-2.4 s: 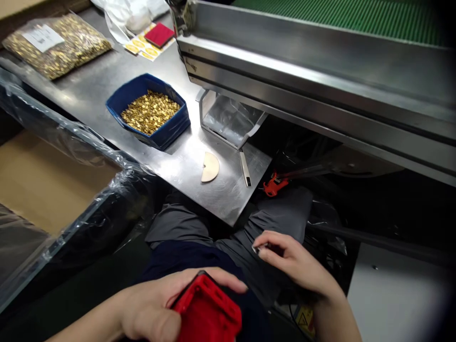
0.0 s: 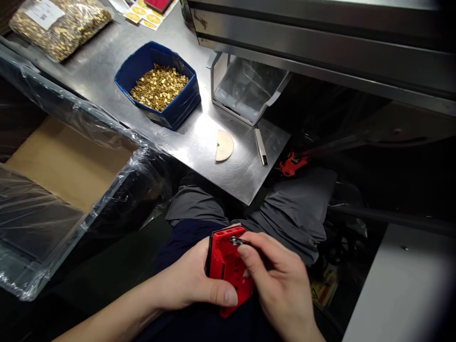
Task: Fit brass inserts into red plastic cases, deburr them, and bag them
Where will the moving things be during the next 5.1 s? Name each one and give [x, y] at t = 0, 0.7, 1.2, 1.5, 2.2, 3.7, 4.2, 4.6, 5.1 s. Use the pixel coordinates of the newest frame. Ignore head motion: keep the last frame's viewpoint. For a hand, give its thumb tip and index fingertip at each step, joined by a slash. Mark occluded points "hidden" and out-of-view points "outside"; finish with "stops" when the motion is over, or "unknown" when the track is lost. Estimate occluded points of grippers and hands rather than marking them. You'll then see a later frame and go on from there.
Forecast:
red and black plastic case: [231, 269] [231, 286] [229, 286] [228, 285] [230, 285] [223, 262] [223, 260] [223, 256] [195, 225]
small metal clipper: [237, 242] [240, 248] [232, 249] [233, 248] [271, 234] [220, 266] [223, 264] [268, 228] [245, 162]
left hand: [244, 303]/[249, 250] [221, 304]/[247, 250] [225, 315]/[251, 251] [232, 305]/[259, 247] [223, 309]/[247, 240] outside/[232, 225] [240, 335]/[230, 223] [224, 274]/[219, 211] [186, 197]/[197, 196]
right hand: [245, 248]/[238, 242] [255, 265]/[241, 244] [250, 262]/[236, 244] [251, 263]/[238, 244] [269, 244]/[270, 230] [223, 268]/[217, 277] [228, 261]/[224, 275] [268, 229]/[267, 222] [240, 165]/[245, 164]

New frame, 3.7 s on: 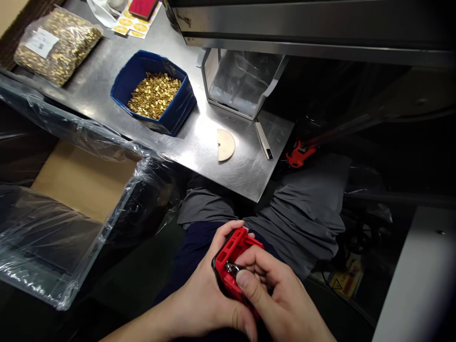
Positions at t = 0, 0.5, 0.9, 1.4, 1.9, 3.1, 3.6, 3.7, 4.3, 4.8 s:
red and black plastic case: [235, 266] [235, 264] [234, 260] [204, 228] [207, 219] [192, 214] [222, 220] [225, 225] [221, 266] [231, 273]
small metal clipper: [233, 270] [235, 267] [279, 226] [248, 159] [257, 155] stops
half-round wooden scraper: [225, 145] [225, 145] [225, 145] [225, 145] [225, 145] [223, 140] [262, 208] [266, 212] [271, 235] [241, 286]
left hand: outside/[241, 226] outside/[239, 224] [237, 280]/[226, 212] [192, 202]/[204, 200] [192, 193]/[198, 192] [166, 211]/[182, 185] [172, 248]/[196, 210] [174, 232]/[199, 213] [206, 222]/[234, 225] [235, 229]/[250, 235]
right hand: [236, 272]/[231, 280] [240, 264]/[238, 279] [279, 227]/[278, 220] [244, 163]/[249, 161] [249, 175]/[247, 170] [217, 143]/[227, 138] [252, 203]/[244, 198] [254, 206]/[247, 200] [262, 243]/[259, 231] [248, 306]/[257, 291]

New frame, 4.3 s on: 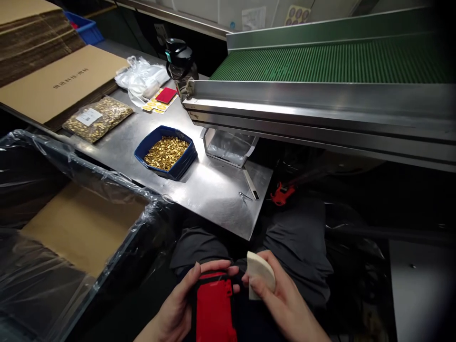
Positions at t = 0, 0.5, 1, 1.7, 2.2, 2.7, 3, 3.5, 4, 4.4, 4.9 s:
red and black plastic case: [215, 309] [224, 319] [223, 322] [226, 324] [226, 321] [225, 318] [224, 319] [224, 316] [227, 316] [224, 320] [222, 320]
half-round wooden scraper: [260, 274] [236, 341] outside outside [224, 325] [225, 329] [237, 314] [237, 313] [227, 330] [252, 332] [234, 298]
left hand: [202, 262]/[227, 264] [228, 268]/[242, 276] [233, 273]/[249, 289] [236, 273]/[251, 291] [232, 269]/[247, 288] [230, 267]/[245, 285] [228, 265]/[244, 285] [228, 264]/[245, 282] [230, 264]/[248, 284] [230, 264]/[247, 282] [228, 263]/[243, 277]
right hand: [251, 282]/[249, 270] outside outside outside outside/[248, 338] outside/[246, 341] outside/[249, 338] [243, 336]/[249, 332] [244, 338]/[250, 334] [247, 333]/[257, 334] [240, 317]/[243, 306]

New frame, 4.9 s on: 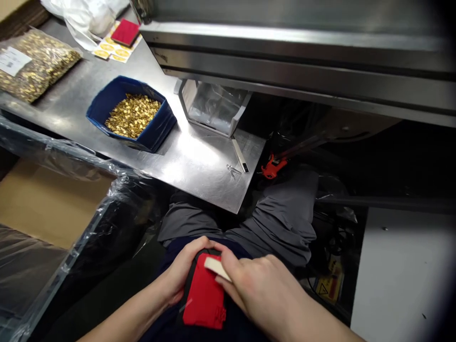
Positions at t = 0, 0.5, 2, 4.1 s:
red and black plastic case: [204, 290] [177, 278] [188, 242] [175, 160]
half-round wooden scraper: [218, 270] [202, 162] stops
orange air blow gun: [273, 167] [273, 167] [206, 242] hidden
left hand: [213, 238]/[228, 250] [134, 310]/[196, 247] [188, 262]/[190, 216] [161, 162]/[165, 153]
right hand: [222, 288]/[227, 277] [226, 156]/[227, 153] [224, 247]/[226, 237] unknown

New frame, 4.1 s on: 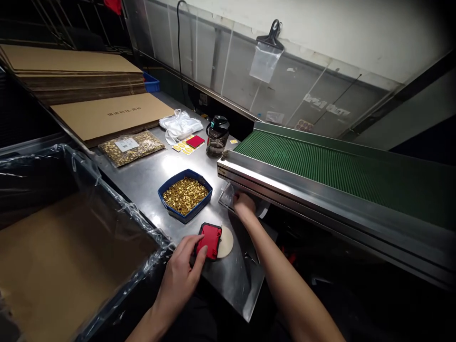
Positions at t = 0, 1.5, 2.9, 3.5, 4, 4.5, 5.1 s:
red and black plastic case: [209, 241] [212, 243] [198, 332] outside outside outside outside
small clear plastic bag: hidden [247, 337] [192, 318] [205, 338] [219, 341] outside outside
left hand: [206, 246]/[207, 235] [230, 319]/[229, 324] [177, 320]/[177, 335] outside outside [209, 328]/[202, 294] outside/[201, 316]

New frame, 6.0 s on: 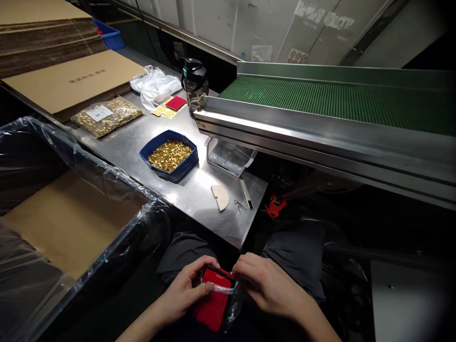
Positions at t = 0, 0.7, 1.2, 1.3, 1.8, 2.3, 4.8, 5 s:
red and black plastic case: [215, 298] [220, 293] [223, 285] [223, 281] [224, 279] [199, 259] [89, 240] [100, 236]
small clear plastic bag: [218, 297] [222, 292] [223, 284] [223, 278] [223, 275] [193, 253] [93, 235] [103, 233]
left hand: [215, 287]/[218, 272] [212, 308]/[219, 288] [211, 274]/[206, 286] [209, 269]/[205, 285] [220, 270]/[213, 291] [198, 256]/[189, 274] [91, 245]/[82, 233] [104, 235]/[98, 228]
right hand: [246, 288]/[237, 285] [231, 305]/[233, 274] [230, 313]/[223, 299] [233, 304]/[227, 292] [238, 293]/[229, 280] [216, 273]/[219, 253] unknown

